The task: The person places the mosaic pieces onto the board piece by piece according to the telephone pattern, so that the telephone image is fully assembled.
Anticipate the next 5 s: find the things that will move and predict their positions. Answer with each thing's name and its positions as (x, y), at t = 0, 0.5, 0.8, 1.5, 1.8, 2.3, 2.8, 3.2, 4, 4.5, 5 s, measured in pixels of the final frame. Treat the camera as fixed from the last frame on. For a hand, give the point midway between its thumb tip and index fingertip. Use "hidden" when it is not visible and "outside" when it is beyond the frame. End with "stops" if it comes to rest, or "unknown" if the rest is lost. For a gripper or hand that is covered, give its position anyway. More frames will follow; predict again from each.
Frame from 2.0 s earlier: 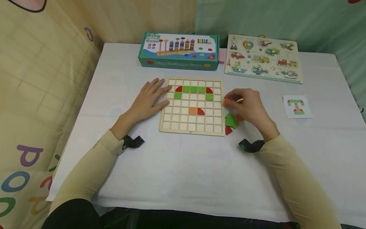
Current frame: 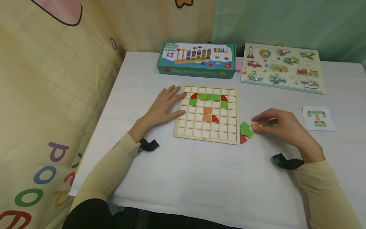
orange square tile: (256, 127) (256, 125) (246, 113) (208, 104) stops
green square tile: (244, 131) (244, 131) (244, 131) (244, 131) (244, 131) (244, 131) (244, 131) (244, 131) (244, 130) (232, 127) (216, 127)
right hand: (254, 125) (256, 123) (246, 111) (209, 101) (209, 104) (212, 99) (214, 104) (242, 118) (244, 130) (231, 124) (216, 126)

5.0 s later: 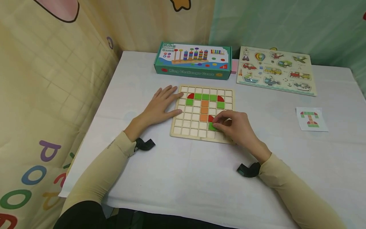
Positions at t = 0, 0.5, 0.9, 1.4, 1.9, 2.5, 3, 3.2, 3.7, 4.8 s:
red quarter-circle tile: hidden hidden hidden hidden (238, 138) (239, 138) (233, 129) (220, 120) (196, 116) (196, 118)
right hand: (213, 125) (212, 128) (215, 124) (216, 124) (238, 135) (239, 140) (233, 129) (219, 120) (194, 113) (201, 118)

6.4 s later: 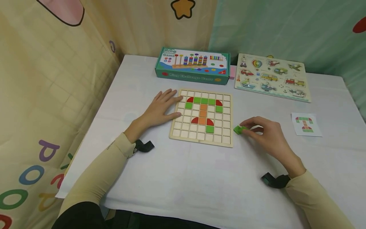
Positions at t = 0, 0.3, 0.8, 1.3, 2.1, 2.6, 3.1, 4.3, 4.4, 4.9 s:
green square tile: (243, 129) (227, 125) (203, 125) (201, 128) stops
green square tile: (237, 130) (237, 130) (237, 130) (237, 130) (237, 130) (238, 129) (239, 128) (202, 121) (198, 124) (193, 127)
right hand: (241, 130) (226, 124) (201, 123) (200, 125) (206, 124) (226, 119) (236, 128) (199, 119) (195, 120) (191, 126)

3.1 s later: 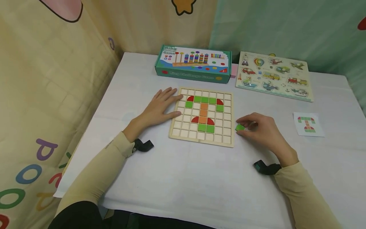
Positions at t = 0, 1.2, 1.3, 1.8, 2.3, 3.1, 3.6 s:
green square tile: (240, 128) (203, 121) (198, 123) (194, 126) stops
right hand: (237, 128) (200, 118) (196, 119) (191, 125) (188, 127) (216, 103) (221, 104)

